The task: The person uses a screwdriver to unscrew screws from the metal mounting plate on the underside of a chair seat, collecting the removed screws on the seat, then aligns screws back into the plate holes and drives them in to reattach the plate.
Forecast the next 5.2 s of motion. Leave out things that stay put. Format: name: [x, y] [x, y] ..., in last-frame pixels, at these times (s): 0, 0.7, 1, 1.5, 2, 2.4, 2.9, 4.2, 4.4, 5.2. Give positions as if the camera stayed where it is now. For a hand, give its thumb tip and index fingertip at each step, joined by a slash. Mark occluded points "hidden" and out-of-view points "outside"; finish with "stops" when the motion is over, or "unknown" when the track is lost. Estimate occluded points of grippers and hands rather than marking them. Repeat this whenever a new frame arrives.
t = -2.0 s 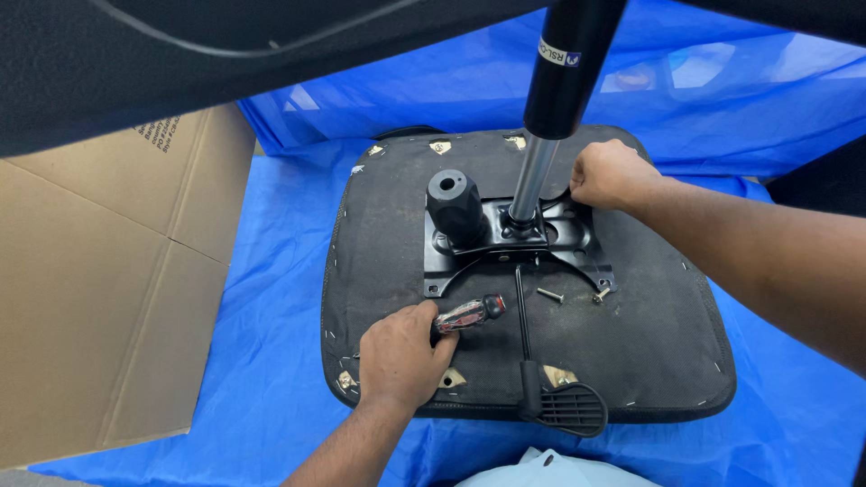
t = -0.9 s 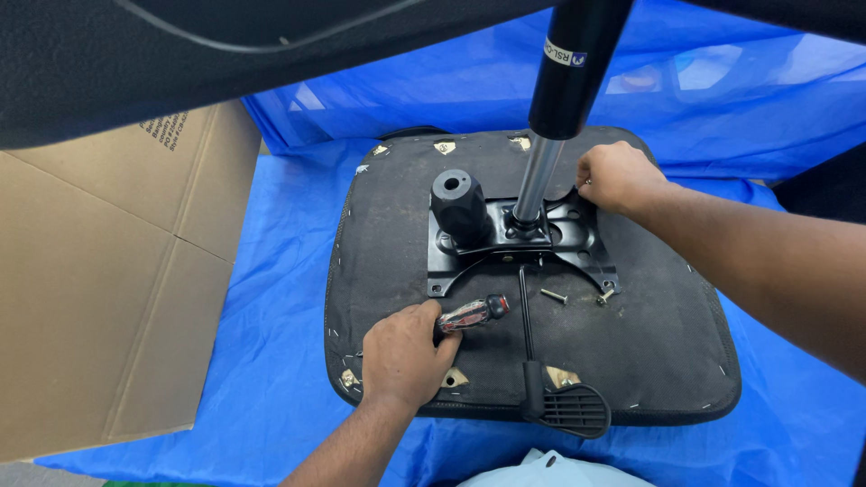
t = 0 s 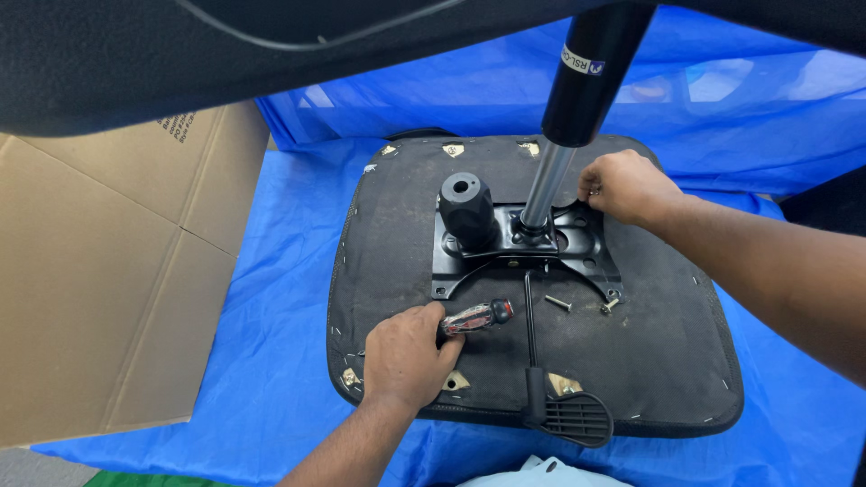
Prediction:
screwdriver with red and black handle: [451, 326] [450, 326] [448, 328] [448, 329] [403, 260] [371, 152] [412, 147] [425, 153] [420, 138] [433, 160]
silver screw: [593, 192] [627, 227] [620, 261] [616, 279] [618, 277] [621, 277] hidden hidden hidden hidden
left hand: [458, 330]/[437, 336] [457, 331]/[434, 335] [454, 334]/[433, 340] [459, 332]/[437, 334] [425, 257]/[411, 276] [391, 143]/[376, 158] [428, 152]/[412, 153] [446, 134]/[413, 107] [435, 123]/[421, 101] [435, 103]/[419, 109]
right hand: [595, 201]/[585, 197] [624, 232]/[628, 224] [619, 266]/[626, 262] [603, 287]/[613, 281] stops

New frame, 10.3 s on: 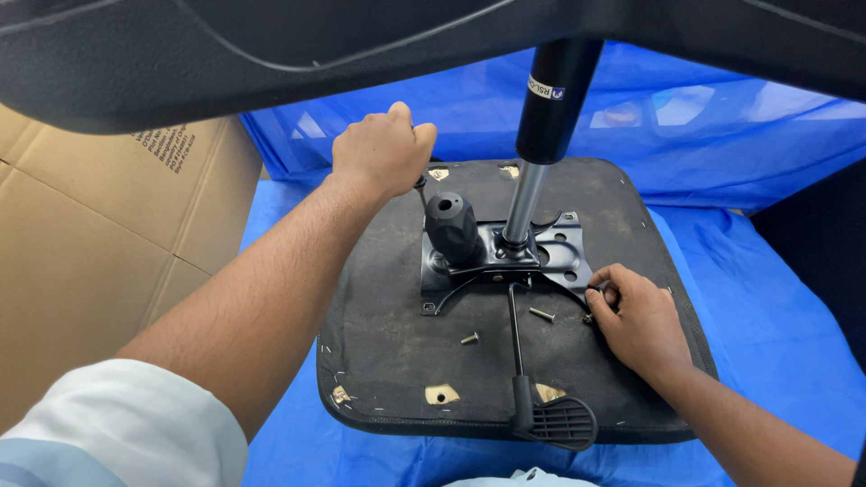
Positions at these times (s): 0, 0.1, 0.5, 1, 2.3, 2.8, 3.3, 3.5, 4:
screwdriver with red and black handle: [419, 177] [418, 177] [415, 178] [422, 177] [423, 177] [418, 163] stops
left hand: [418, 124]/[402, 137] [415, 126]/[399, 136] [412, 128]/[397, 136] [423, 125]/[407, 133] [436, 152]/[413, 151] [419, 144]/[421, 132] [432, 143]/[419, 116] [422, 133]/[421, 122] [426, 133]/[427, 124]

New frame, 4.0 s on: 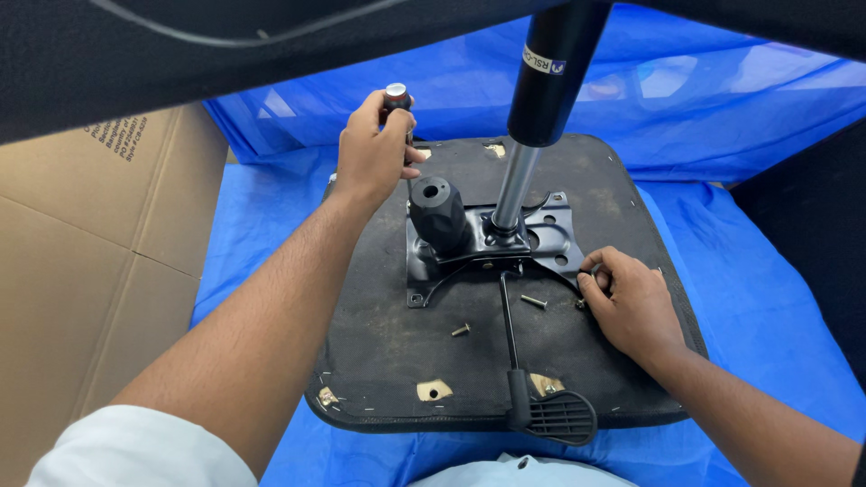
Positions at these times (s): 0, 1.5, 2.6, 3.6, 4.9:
screwdriver with red and black handle: [405, 143] [397, 154] [397, 142] [402, 151] [386, 153]
left hand: [411, 113]/[412, 104] [408, 116]/[382, 108] [398, 113]/[394, 103] [413, 116]/[392, 113] [395, 118]/[379, 124]

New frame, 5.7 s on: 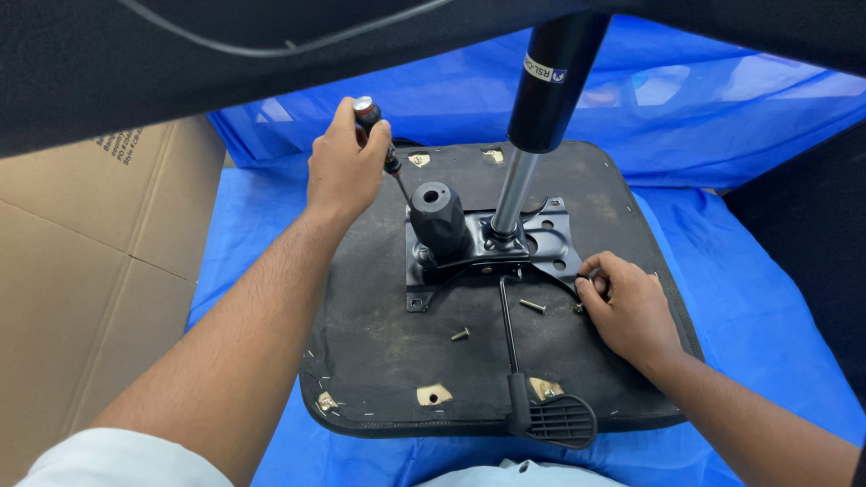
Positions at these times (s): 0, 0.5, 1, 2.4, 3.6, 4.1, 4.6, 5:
screwdriver with red and black handle: [388, 156] [393, 151] [397, 148] [404, 146] [405, 145] [400, 143] [403, 146] [402, 151]
left hand: [386, 123]/[374, 128] [389, 120]/[381, 110] [397, 122]/[381, 96] [403, 118]/[393, 110] [410, 118]/[400, 109] [397, 114]/[399, 105] [407, 120]/[401, 101] [415, 130]/[393, 104]

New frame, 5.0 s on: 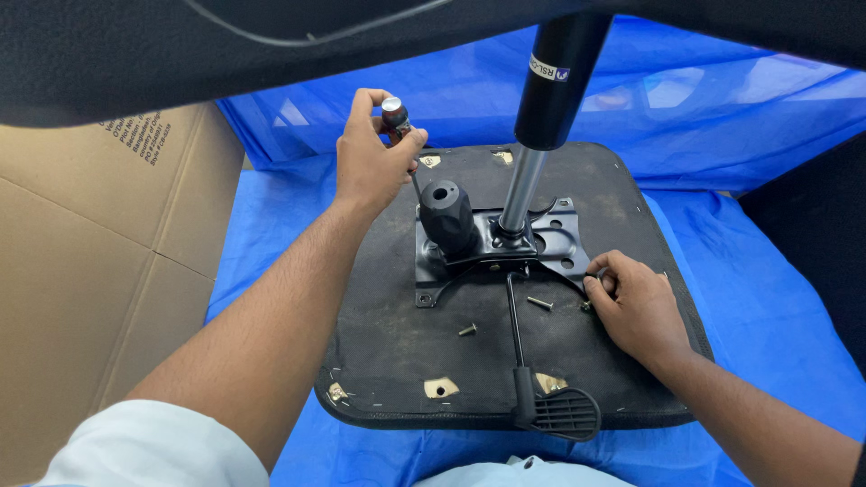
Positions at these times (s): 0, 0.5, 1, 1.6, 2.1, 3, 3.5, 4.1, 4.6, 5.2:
left hand: [420, 133]/[399, 109] [417, 136]/[394, 123] [419, 153]/[395, 147] [406, 144]/[399, 132] [407, 142]/[399, 142] [397, 131]/[400, 119] [415, 137]/[398, 116] [423, 139]/[405, 123] [430, 151]/[417, 144] [425, 149]/[415, 141]

